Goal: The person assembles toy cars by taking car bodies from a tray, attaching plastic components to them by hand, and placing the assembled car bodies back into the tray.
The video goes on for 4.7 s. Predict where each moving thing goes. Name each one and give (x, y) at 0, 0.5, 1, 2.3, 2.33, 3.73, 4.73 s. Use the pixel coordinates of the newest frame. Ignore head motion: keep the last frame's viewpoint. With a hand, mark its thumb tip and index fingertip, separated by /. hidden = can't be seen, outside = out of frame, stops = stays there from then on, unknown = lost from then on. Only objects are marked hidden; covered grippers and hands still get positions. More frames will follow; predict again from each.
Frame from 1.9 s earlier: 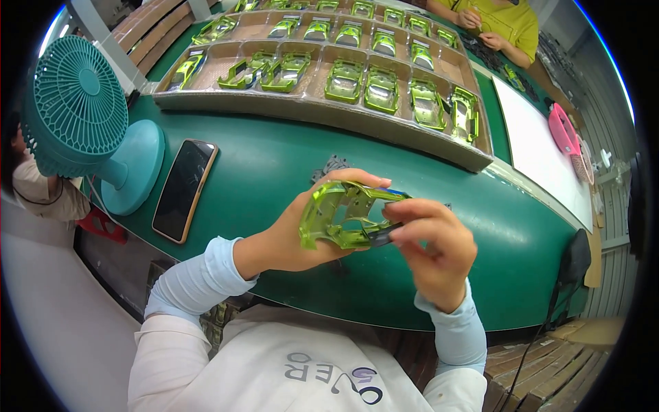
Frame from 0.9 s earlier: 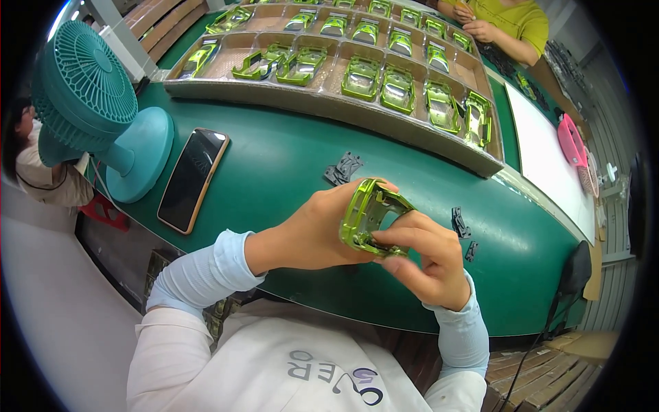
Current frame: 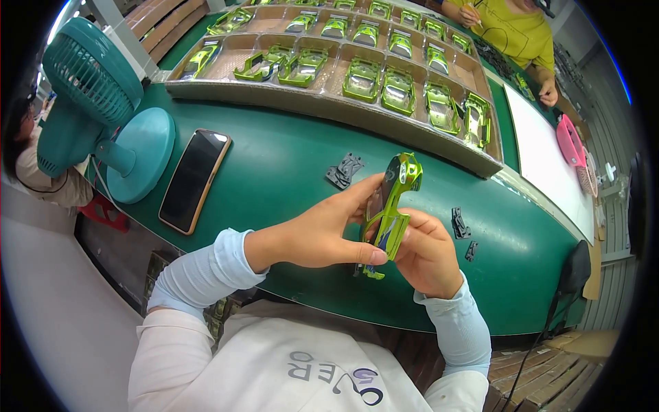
green toy car body: (390, 214) (390, 227) (381, 244) (380, 235) (379, 235) (378, 213) (373, 227)
small black plastic part: hidden hidden hidden hidden hidden (382, 225) (371, 243)
left hand: (387, 264)/(394, 180) (371, 258)/(404, 196) (372, 241)/(400, 225) (364, 233)/(400, 219) (364, 233)/(400, 215) (381, 255)/(389, 184) (369, 257)/(401, 197)
right hand: (404, 231)/(378, 217) (387, 244)/(369, 238) (380, 242)/(380, 220) (372, 232)/(372, 220) (372, 230)/(371, 220) (389, 226)/(371, 226) (395, 248)/(388, 234)

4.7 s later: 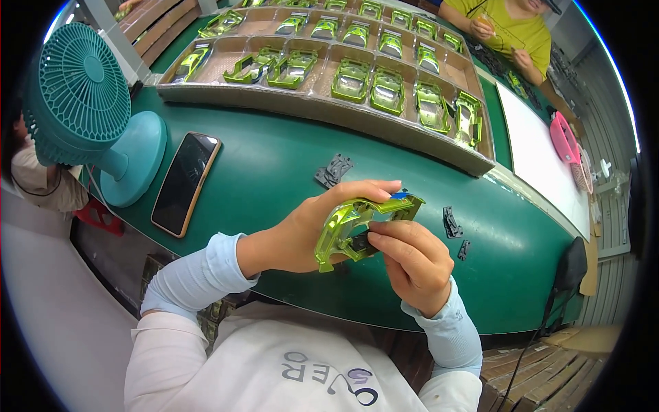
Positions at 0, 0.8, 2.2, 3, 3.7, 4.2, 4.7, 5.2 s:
green toy car body: (362, 227) (361, 225) (378, 226) (371, 227) (404, 239) (387, 261) (382, 267) (377, 241)
small black plastic part: (360, 243) (356, 243) hidden hidden (398, 168) (384, 197) (387, 204) (373, 191)
left hand: (359, 256)/(389, 195) (363, 253)/(385, 196) (362, 238)/(371, 214) (357, 218)/(374, 205) (388, 181)/(392, 171) (374, 205)/(378, 198) (368, 216)/(381, 205) (374, 198)/(385, 182)
right hand: (385, 248)/(377, 233) (382, 254)/(370, 239) (366, 256)/(371, 222) (357, 254)/(362, 218) (414, 183)/(411, 159) (395, 202)/(399, 190) (390, 210)/(400, 207) (416, 188)/(399, 180)

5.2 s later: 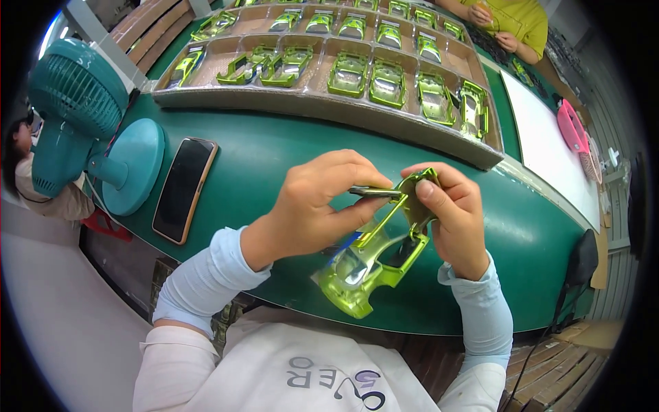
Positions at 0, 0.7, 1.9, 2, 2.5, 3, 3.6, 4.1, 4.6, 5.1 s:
green toy car body: (379, 245) (377, 230) (401, 245) (400, 247) (407, 243) (400, 170) (412, 180) (408, 211) (414, 212) (413, 214)
small black plastic part: (373, 193) (376, 191) (381, 207) (379, 211) (383, 201) hidden hidden hidden hidden hidden
left hand: (374, 200)/(384, 183) (365, 195)/(380, 180) (377, 209)/(381, 198) (377, 212)/(377, 202) (387, 220)/(389, 193) (398, 215)/(384, 151) (399, 226)/(388, 161) (375, 178)/(399, 181) (372, 188)/(392, 176) (380, 185)/(395, 174)
right hand: (419, 188)/(401, 180) (416, 176)/(414, 149) (431, 190)/(415, 186) (430, 196)/(418, 189) (440, 187)/(423, 180) (442, 199)/(444, 185) (436, 190)/(412, 177) (436, 185)/(402, 181) (422, 179)/(401, 173) (429, 186)/(396, 182)

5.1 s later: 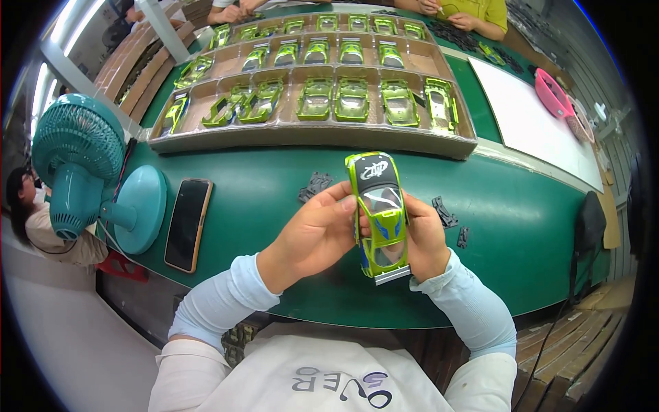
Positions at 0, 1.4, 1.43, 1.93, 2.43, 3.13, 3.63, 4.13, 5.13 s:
green toy car body: (379, 215) (321, 178) (293, 160) (201, 105) (195, 112) stops
green toy car body: (174, 113) (174, 113) (174, 113) (174, 113) (186, 101) (264, 118) (316, 187) (326, 197) (327, 236)
small black plastic part: hidden hidden hidden hidden hidden (350, 184) (390, 172) (393, 185) (366, 215)
left hand: (350, 195)/(366, 182) (331, 177)/(341, 180) (307, 156)/(316, 160) (203, 105)/(200, 106) (185, 110)/(172, 106) (253, 89)/(282, 90) (296, 161)/(339, 164) (309, 175)/(343, 179) (339, 196)/(367, 223)
right hand: (402, 186)/(369, 189) (423, 167)/(393, 174) (423, 170)/(394, 178) (401, 192)/(382, 209) (357, 207)/(354, 203) (357, 188)/(354, 184) (397, 172)/(388, 171) (400, 178)/(394, 165) (383, 217)/(383, 210)

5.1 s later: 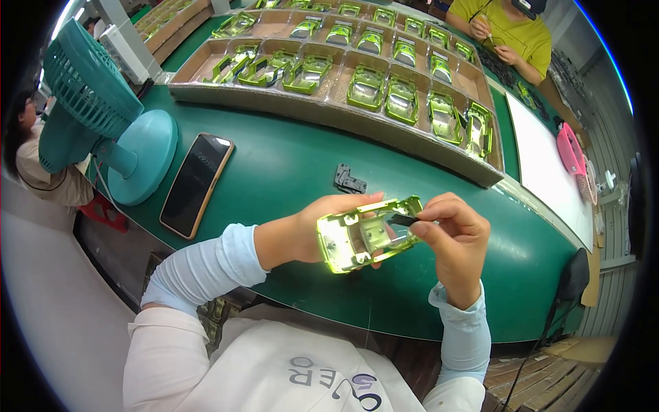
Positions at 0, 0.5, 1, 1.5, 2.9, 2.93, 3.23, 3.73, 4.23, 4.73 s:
green toy car body: (369, 233) (373, 246) (374, 253) (371, 249) (389, 280) (390, 286) (391, 291) (404, 273) (374, 270) (384, 244)
small black plastic part: (404, 219) (380, 227) (378, 233) (379, 229) (390, 223) (391, 231) (390, 236) (410, 222) (371, 230) (370, 219)
left hand: (378, 193)/(397, 227) (383, 202)/(403, 241) (388, 212)/(400, 246) (377, 221)/(389, 253) (376, 236)/(377, 224) (379, 241)/(379, 229) (377, 243)/(381, 229) (380, 246)/(404, 215) (371, 239)/(382, 220) (357, 221)/(371, 210)
right hand: (419, 225)/(423, 218) (398, 233)/(401, 228) (395, 240)/(398, 234) (390, 241)/(394, 228) (405, 232)/(406, 211) (407, 228)/(405, 211) (391, 243)/(390, 225) (405, 227)/(411, 214) (403, 226)/(412, 195) (413, 211)/(402, 199)

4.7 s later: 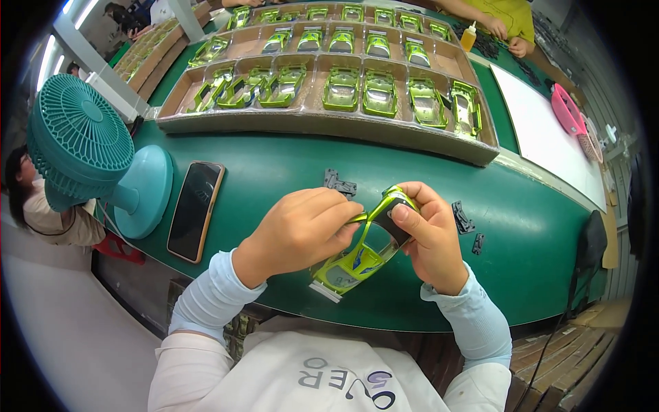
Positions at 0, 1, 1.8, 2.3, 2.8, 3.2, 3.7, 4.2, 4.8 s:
green toy car body: (366, 244) (366, 249) (341, 187) (363, 194) (361, 210) (365, 222) (365, 229) (365, 236) (360, 221)
small black plastic part: (478, 244) hidden (488, 235) (418, 182) (393, 213) (366, 243) (363, 242) (363, 251) (362, 252)
left hand: (346, 223)/(356, 210) (357, 266)/(391, 239) (315, 163)/(357, 170) (331, 172)/(362, 158) (375, 256)/(371, 179) (376, 261)/(376, 189) (375, 264)/(377, 193) (372, 264)/(379, 202) (373, 277)/(373, 194)
right hand: (399, 204)/(389, 193) (411, 201)/(407, 171) (476, 243)/(474, 227) (426, 188)/(411, 176) (410, 222)/(405, 208) (396, 248)/(387, 232) (393, 255)/(386, 235) (392, 260)/(383, 243) (378, 270)/(368, 250)

